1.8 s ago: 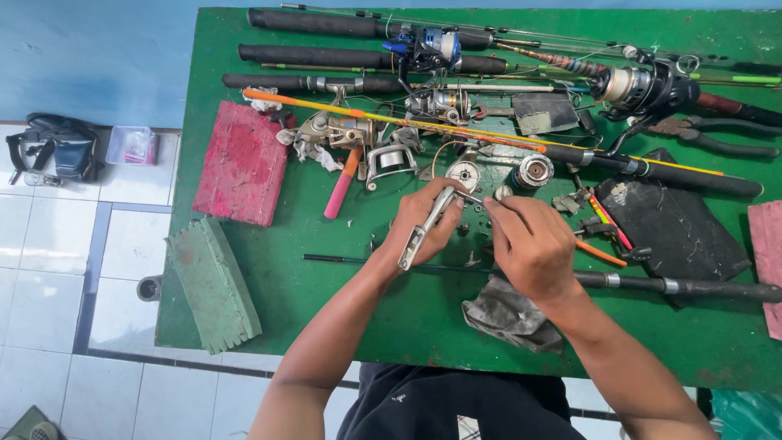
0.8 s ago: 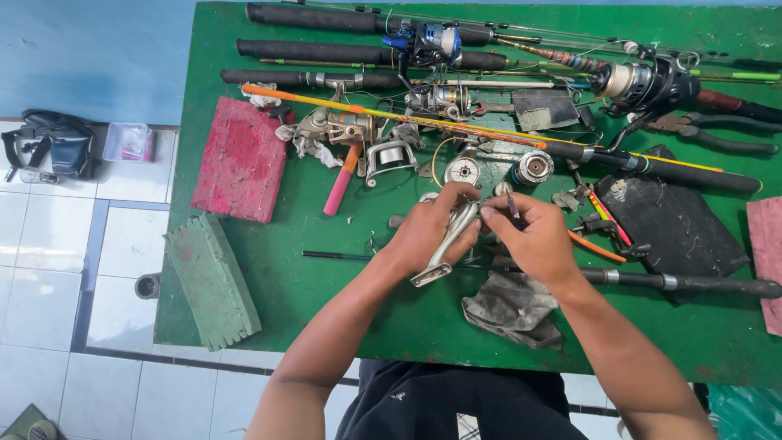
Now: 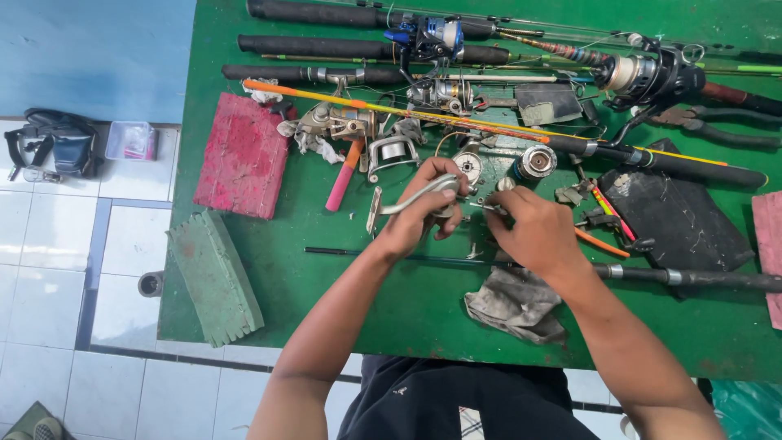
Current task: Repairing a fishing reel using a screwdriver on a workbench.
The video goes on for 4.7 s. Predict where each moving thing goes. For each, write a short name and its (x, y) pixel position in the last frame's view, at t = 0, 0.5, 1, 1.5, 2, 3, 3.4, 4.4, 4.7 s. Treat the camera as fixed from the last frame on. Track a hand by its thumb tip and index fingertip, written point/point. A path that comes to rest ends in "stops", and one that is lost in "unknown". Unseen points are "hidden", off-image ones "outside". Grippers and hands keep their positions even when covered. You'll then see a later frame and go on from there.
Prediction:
silver fishing reel body: (440, 192) (430, 191) (425, 182) (457, 192) (432, 181) (423, 193) (428, 196) (434, 201) (434, 204)
small dark-handled screwdriver: (492, 208) (481, 215) (490, 213) (528, 196) (519, 197) (462, 227) (462, 227) (463, 233) (461, 236)
left hand: (450, 192)/(457, 172) (417, 168)/(455, 170) (443, 182)/(443, 157) (454, 210)/(470, 149) (455, 199)/(454, 158) (411, 172)/(446, 179) (416, 178)/(451, 180) (422, 183)/(462, 186) (423, 187)/(460, 198)
right hand: (489, 208)/(495, 200) (481, 215)/(488, 214) (477, 219)/(462, 213) (510, 197)/(499, 198) (504, 203)/(505, 179) (470, 233)/(453, 211) (472, 230)/(449, 210) (470, 241)/(452, 217) (473, 244)/(450, 219)

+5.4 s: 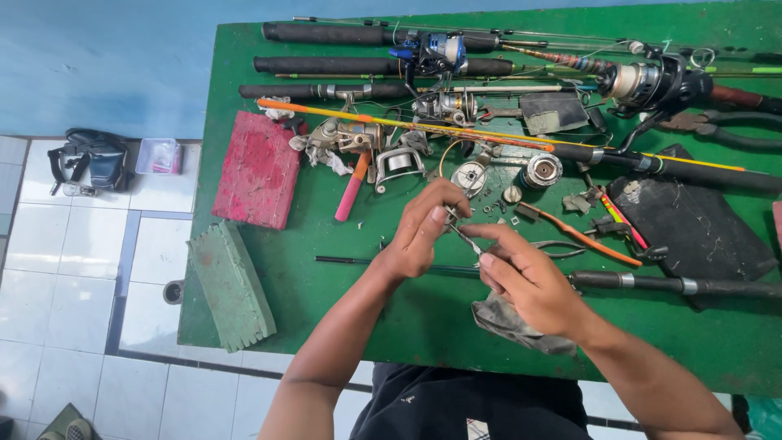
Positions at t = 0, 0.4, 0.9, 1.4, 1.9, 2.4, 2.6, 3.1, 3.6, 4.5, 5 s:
small dark-handled screwdriver: (475, 248) (478, 243) (477, 239) (478, 235) (474, 236) (484, 233) (478, 234) (473, 235) (476, 230) (476, 222) (474, 221)
left hand: (438, 208)/(472, 214) (448, 207)/(475, 215) (434, 204)/(462, 212) (422, 202)/(458, 195) (436, 202)/(460, 204) (436, 199)/(469, 201) (429, 203)/(467, 198) (425, 208)/(457, 208) (426, 201)/(459, 203) (432, 206)/(464, 199) (436, 210)/(466, 203)
right hand: (489, 258)/(463, 233) (486, 250)/(468, 238) (486, 245)/(464, 236) (487, 241)/(467, 240) (482, 239)/(464, 240) (480, 235)/(478, 227) (491, 237)/(477, 252) (478, 239)/(472, 249) (478, 230)/(477, 228) (484, 226)/(477, 212) (484, 218)/(477, 222)

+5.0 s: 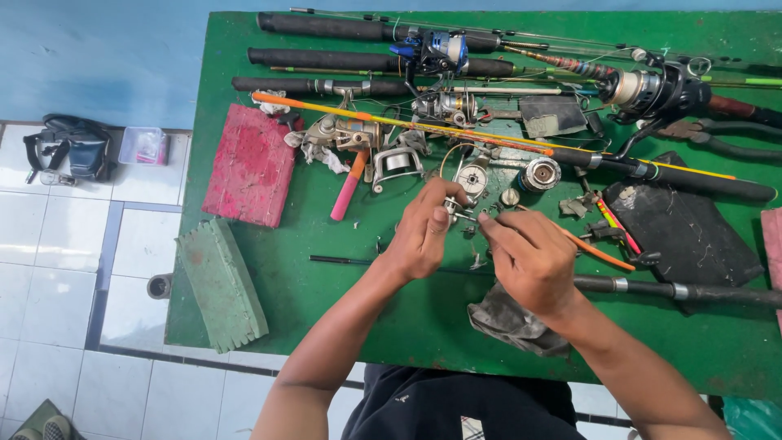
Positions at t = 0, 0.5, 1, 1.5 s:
silver fishing reel body: (450, 210) (452, 209) (451, 210) (463, 223)
small dark-handled screwdriver: (477, 220) (474, 213) (482, 221) (516, 240)
left hand: (440, 209)/(468, 201) (440, 207)/(470, 197) (438, 206)/(470, 199) (479, 252)/(489, 200)

